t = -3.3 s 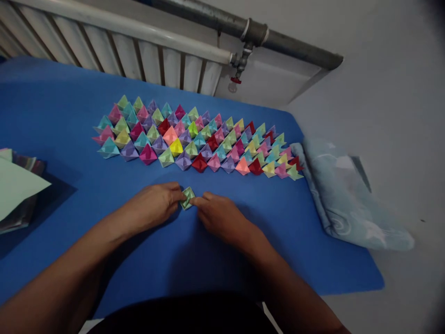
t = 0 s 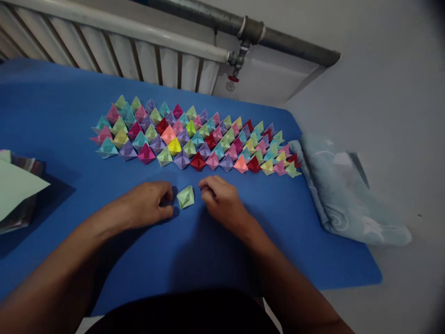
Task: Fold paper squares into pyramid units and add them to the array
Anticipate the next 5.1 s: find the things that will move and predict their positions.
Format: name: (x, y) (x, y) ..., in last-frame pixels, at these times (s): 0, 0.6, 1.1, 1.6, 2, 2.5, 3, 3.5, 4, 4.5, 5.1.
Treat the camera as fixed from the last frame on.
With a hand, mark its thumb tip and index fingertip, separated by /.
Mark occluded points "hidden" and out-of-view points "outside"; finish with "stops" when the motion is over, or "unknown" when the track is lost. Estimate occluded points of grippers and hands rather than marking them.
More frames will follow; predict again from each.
light green folded paper unit: (186, 197) (186, 197) (184, 194) (183, 193) (183, 192) (182, 192) (182, 193) (182, 194) (184, 194) (185, 188) (173, 176)
left hand: (172, 206)/(169, 203) (165, 192)/(164, 190) (176, 192)/(174, 190) (177, 190)/(174, 194) (178, 187)/(175, 190) (179, 185)/(177, 190) (177, 193)/(175, 193) (165, 192)/(165, 193) (177, 205)/(171, 205) (182, 200)/(183, 200) (161, 184)/(164, 188)
right hand: (206, 190)/(195, 186) (209, 194)/(191, 179) (198, 189)/(190, 185) (186, 187)/(187, 189) (186, 186)/(187, 190) (187, 186)/(187, 190) (189, 191)/(190, 193) (202, 192)/(200, 194) (201, 190)/(196, 190) (200, 188)/(198, 190) (199, 186)/(197, 191)

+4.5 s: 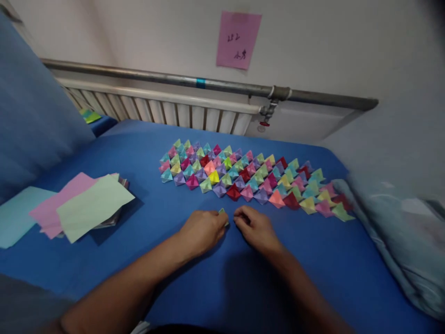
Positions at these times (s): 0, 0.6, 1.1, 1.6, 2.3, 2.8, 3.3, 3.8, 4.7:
light green folded paper unit: (223, 215) (216, 203) (151, 168) (155, 172) stops
left hand: (222, 226)/(221, 227) (206, 209)/(208, 213) (147, 172)/(149, 175) (149, 175)/(150, 175) (149, 175)/(152, 176) (147, 174)/(149, 170) (205, 211)/(211, 212) (209, 220)/(212, 221) unknown
right hand: (238, 218)/(235, 220) (237, 216)/(235, 220) (238, 217)/(235, 221) (236, 217)/(233, 221) (235, 216)/(233, 221) (235, 217)/(233, 221) (234, 217)/(232, 221) (224, 220)/(221, 223) (219, 222)/(218, 221)

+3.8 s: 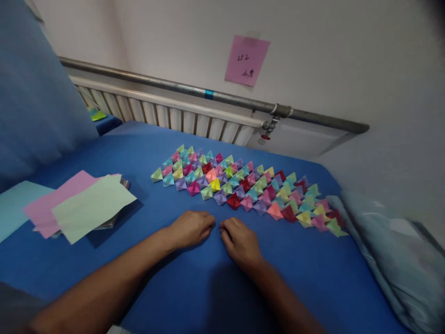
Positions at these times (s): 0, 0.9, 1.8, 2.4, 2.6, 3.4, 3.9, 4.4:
light green paper square: (91, 207) (91, 207) (91, 207) (91, 207) (91, 207) (83, 211) (175, 254) (189, 293)
right hand: (223, 228)/(220, 230) (218, 230)/(216, 228) (224, 231)/(220, 233) (225, 229)/(220, 233) (223, 227)/(218, 231) (223, 228)/(218, 229) (228, 240)/(222, 234) (232, 287)/(217, 272)

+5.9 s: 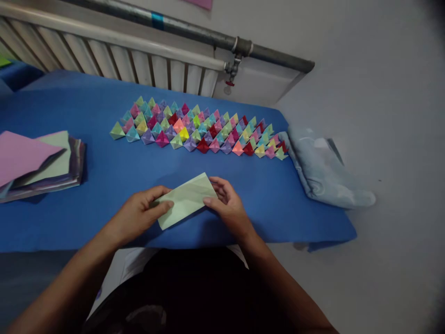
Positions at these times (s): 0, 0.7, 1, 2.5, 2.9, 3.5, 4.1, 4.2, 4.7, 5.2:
light green paper square: (186, 200) (186, 206) (183, 205) (180, 199) (180, 199) (180, 200) (184, 200) (186, 200) (196, 209) (197, 209)
left hand: (174, 201)/(178, 200) (191, 218)/(196, 216) (183, 220)/(189, 219) (184, 209)/(179, 214) (184, 210)/(177, 214) (182, 217)/(189, 214) (182, 214)/(186, 212) (180, 212)/(184, 211) (178, 205)/(183, 201) (187, 214)/(192, 213)
right hand: (206, 198)/(211, 180) (206, 211)/(203, 209) (211, 220)/(201, 213) (204, 208)/(205, 212) (203, 207)/(207, 212) (206, 210)/(198, 199) (204, 207)/(204, 198) (204, 204)/(207, 188) (190, 197)/(184, 186) (212, 209)/(203, 196)

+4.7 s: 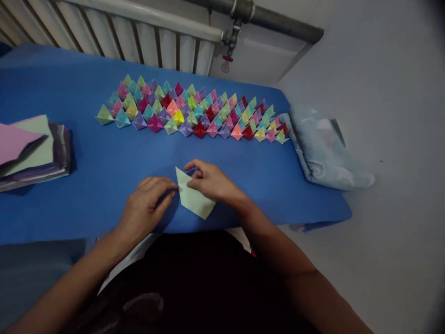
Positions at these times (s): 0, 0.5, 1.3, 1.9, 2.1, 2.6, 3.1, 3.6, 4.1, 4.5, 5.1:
light green paper square: (195, 196) (195, 196) (193, 191) (191, 188) (191, 188) (190, 189) (191, 193) (188, 181) (204, 139) (213, 127) (208, 141)
left hand: (176, 192)/(180, 188) (185, 201)/(190, 199) (192, 203)/(190, 202) (190, 198)/(186, 201) (188, 198)/(188, 197) (177, 207)/(193, 199) (180, 206)/(189, 202) (178, 186)/(170, 173) (204, 145)/(197, 154) (211, 128)/(206, 136) (200, 138)/(197, 149)
right hand: (188, 183)/(182, 173) (211, 195)/(202, 182) (216, 196)/(210, 196) (213, 191)/(214, 194) (213, 191)/(214, 194) (217, 191)/(210, 188) (207, 201)/(204, 200) (206, 188)/(207, 191) (209, 155)/(212, 146) (211, 135)/(210, 138) (224, 121)/(221, 127)

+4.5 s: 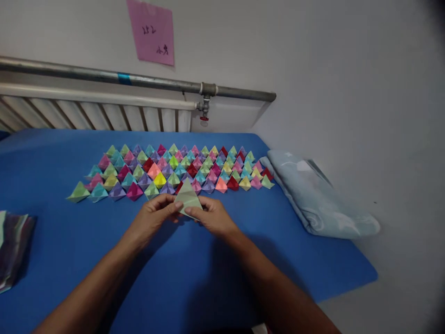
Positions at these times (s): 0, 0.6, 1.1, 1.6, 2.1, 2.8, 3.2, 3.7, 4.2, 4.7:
light green paper square: (188, 198) (185, 212) (189, 221) (189, 221) (190, 231) (180, 229) (174, 233) (172, 226) (172, 223) (172, 221)
left hand: (185, 203)/(183, 207) (176, 211)/(174, 223) (179, 219)/(176, 231) (180, 219)/(176, 232) (181, 228)/(177, 238) (177, 204)/(180, 221) (177, 210)/(172, 218) (173, 206)/(170, 216) stops
right hand: (186, 208)/(186, 209) (197, 194)/(196, 199) (193, 200)/(195, 196) (194, 202)/(195, 196) (189, 227)/(184, 211) (185, 218)/(175, 218) (182, 226)/(169, 217) (175, 219)/(180, 217) (170, 225)/(175, 225) (170, 224)/(172, 229)

